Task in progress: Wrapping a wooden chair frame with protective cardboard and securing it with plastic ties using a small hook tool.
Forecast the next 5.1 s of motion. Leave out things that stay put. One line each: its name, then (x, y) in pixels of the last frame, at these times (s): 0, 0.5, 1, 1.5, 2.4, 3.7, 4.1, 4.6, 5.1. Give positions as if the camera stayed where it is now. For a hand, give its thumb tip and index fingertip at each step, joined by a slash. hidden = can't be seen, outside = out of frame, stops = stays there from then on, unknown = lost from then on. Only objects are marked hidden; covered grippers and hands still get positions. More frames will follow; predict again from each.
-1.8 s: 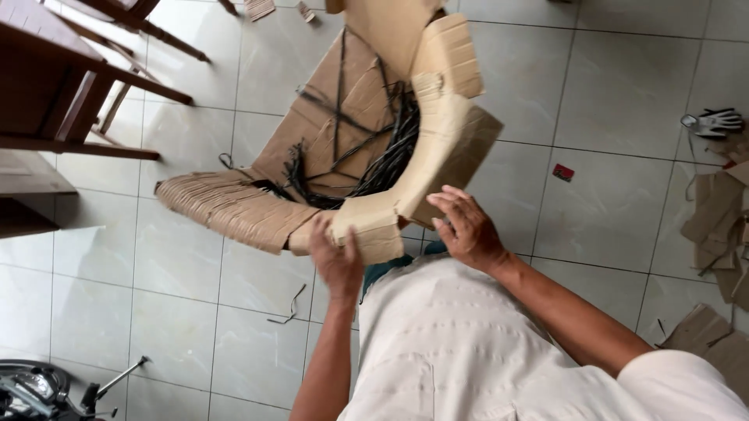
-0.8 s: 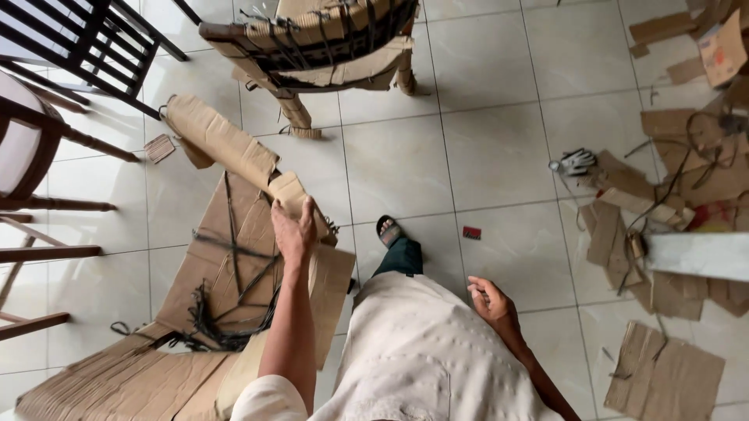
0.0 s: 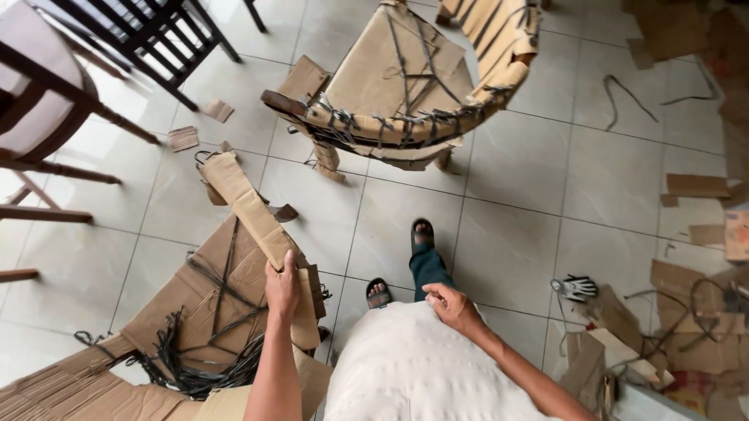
brown creased cardboard sheet: (255, 216) (253, 214) (232, 204) (195, 226) (198, 225) (203, 230) (171, 235) (174, 237) (164, 252)
left hand: (291, 248)/(274, 254) (289, 242)/(271, 256) (278, 238)/(265, 260) (274, 246)/(255, 261) (228, 251)/(244, 272) (246, 246)/(242, 260) (242, 251)/(236, 264) (238, 252)/(231, 264) (232, 254)/(228, 266)
right hand: (433, 296)/(425, 285) (411, 164)/(399, 160) (311, 165)/(299, 165) (165, 170)/(148, 164) (206, 199)/(200, 199) (219, 204)/(218, 205) (200, 219)/(204, 198) (223, 231)/(226, 210) (234, 264)/(240, 238)

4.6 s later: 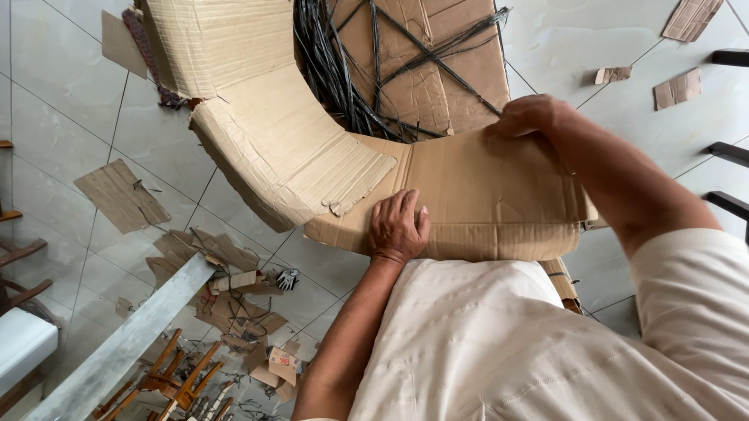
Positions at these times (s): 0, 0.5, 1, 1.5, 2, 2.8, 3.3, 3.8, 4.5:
brown creased cardboard sheet: (477, 199) (458, 198) (455, 214) (456, 214) (421, 188) (441, 254) (438, 292) stops
black plastic tie strand: hidden hidden hidden hidden (406, 130) (403, 143) (389, 227) (363, 186) (372, 168)
left hand: (424, 212)/(417, 192) (424, 211)/(416, 191) (425, 214)/(417, 198) (450, 260)/(437, 217) (447, 253)/(432, 213) (438, 235)/(432, 214) (380, 155)/(389, 161) (379, 170)/(380, 172) (386, 172)/(391, 173)
right hand: (481, 134)/(507, 135) (431, 136)/(461, 139) (429, 167)/(438, 164) (454, 164)/(458, 162) (427, 131)/(425, 116) (423, 161)/(423, 159) (412, 289)/(412, 288) (436, 253)/(443, 239) (351, 228)/(353, 208)

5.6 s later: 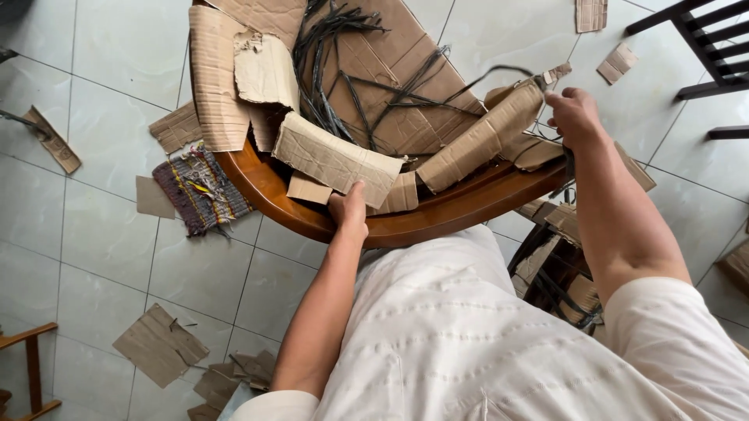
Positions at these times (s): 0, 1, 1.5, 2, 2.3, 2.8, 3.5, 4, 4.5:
brown creased cardboard sheet: (480, 140) (482, 184) (477, 201) (482, 204) (487, 200) (511, 189) (497, 187) (494, 188) (473, 187)
pale torn cardboard sheet: (307, 134) (290, 152) (291, 168) (294, 166) (302, 164) (316, 148) stops
black plastic tie strand: (515, 70) (546, 113) (567, 171) hidden hidden hidden (740, 186) (527, 201) (530, 197)
left hand: (362, 182)/(344, 193) (323, 213)/(310, 242) (328, 237)/(328, 251) (333, 241)/(296, 232) (381, 226)/(392, 203) (512, 227)/(511, 173) (499, 210)/(514, 179) (500, 213)/(526, 202) (532, 218)/(520, 215)
right hand: (548, 93)/(564, 93) (572, 145)/(572, 156) (564, 181)/(569, 187) (564, 183)/(568, 191) (564, 183)/(566, 188) (566, 186)/(569, 193) outside (532, 273)/(528, 268) (526, 256)/(523, 249)

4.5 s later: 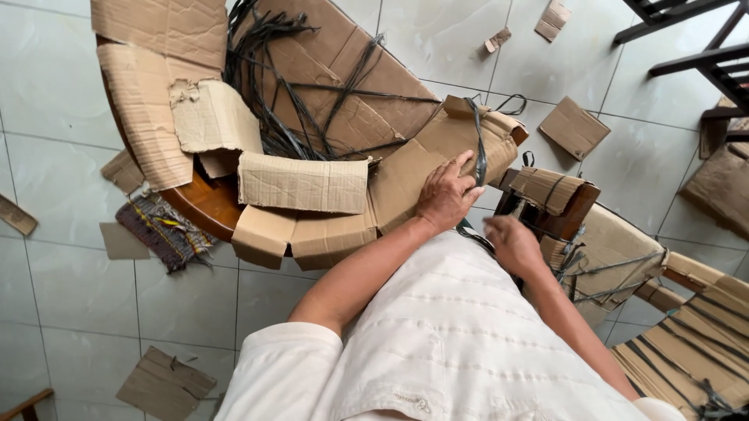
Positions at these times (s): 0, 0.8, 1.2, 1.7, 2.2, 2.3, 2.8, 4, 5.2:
black plastic tie strand: (480, 170) (486, 154) (459, 182) (454, 154) (467, 167) (516, 178) (500, 142) (489, 141) (487, 142)
left hand: (484, 190)/(474, 189) (482, 187)/(473, 188) (459, 152)/(467, 154) (474, 161)/(478, 163) (472, 160)/(475, 155) (479, 173)/(470, 154) (478, 188)/(468, 148) (416, 132)/(404, 145) (426, 126)/(419, 147)
right hand: (487, 227)/(484, 220) (489, 166)/(483, 157) (486, 222)/(477, 219) (464, 186)/(476, 163) (485, 188)/(474, 194) (513, 182)/(503, 186) (479, 149)/(508, 148) (486, 165)/(502, 157) (481, 156)/(500, 149)

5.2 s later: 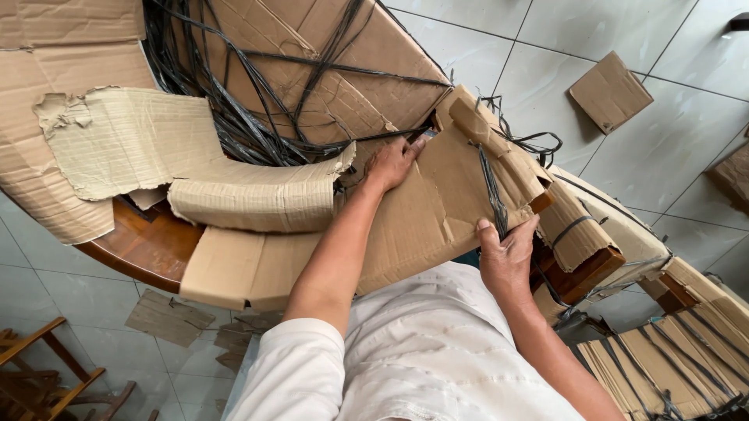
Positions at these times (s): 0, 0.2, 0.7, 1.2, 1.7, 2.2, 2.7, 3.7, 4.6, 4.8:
brown creased cardboard sheet: (415, 216) (413, 221) (416, 214) (399, 227) (340, 229) (280, 198) (318, 211) (437, 271) (403, 250) (407, 260)
black plastic tie strand: (494, 196) (490, 199) (490, 238) (462, 209) (440, 184) (406, 163) (412, 167) (489, 204) (536, 189) (533, 207)
left hand: (421, 137)/(411, 154) (421, 145)/(420, 148) (428, 142)/(421, 159) (434, 147)/(420, 165) (425, 153)/(415, 160) (386, 114)/(385, 131) (367, 116)/(365, 115) (493, 205)/(492, 212) (502, 223)/(524, 184) (521, 217)/(527, 202)
right hand: (483, 220)/(510, 205) (479, 221)/(509, 203) (499, 237)/(484, 235) (456, 196)/(449, 192) (438, 197)/(436, 189) (436, 182)/(432, 169) (433, 175)/(426, 168) (521, 262)/(518, 244) (553, 187)/(535, 192) (550, 210)/(539, 209)

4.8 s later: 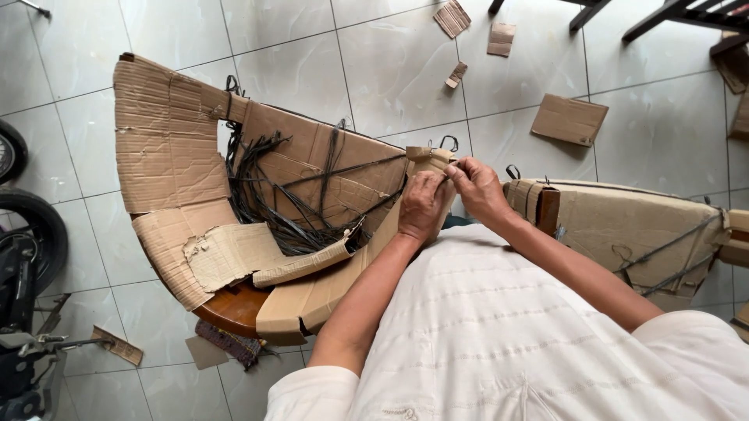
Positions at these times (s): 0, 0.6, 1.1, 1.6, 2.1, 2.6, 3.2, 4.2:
brown creased cardboard sheet: (380, 240) (406, 251) stops
black plastic tie strand: (448, 173) (435, 194) (425, 186) (420, 185) (433, 192) (456, 186) (429, 179) (425, 194)
left hand: (449, 185)/(447, 174) (441, 195)/(439, 203) (441, 186)/(448, 207) (435, 187)/(440, 207) (435, 183)/(445, 187) (434, 183)/(432, 189) (435, 178)/(432, 193) (424, 167)/(423, 168)
right hand: (453, 167)/(449, 171) (445, 201)/(439, 195) (462, 146)/(449, 127) (443, 189)/(440, 188) (455, 187)/(456, 191) (497, 176)/(493, 181) (443, 192)/(439, 181) (429, 198)/(431, 199)

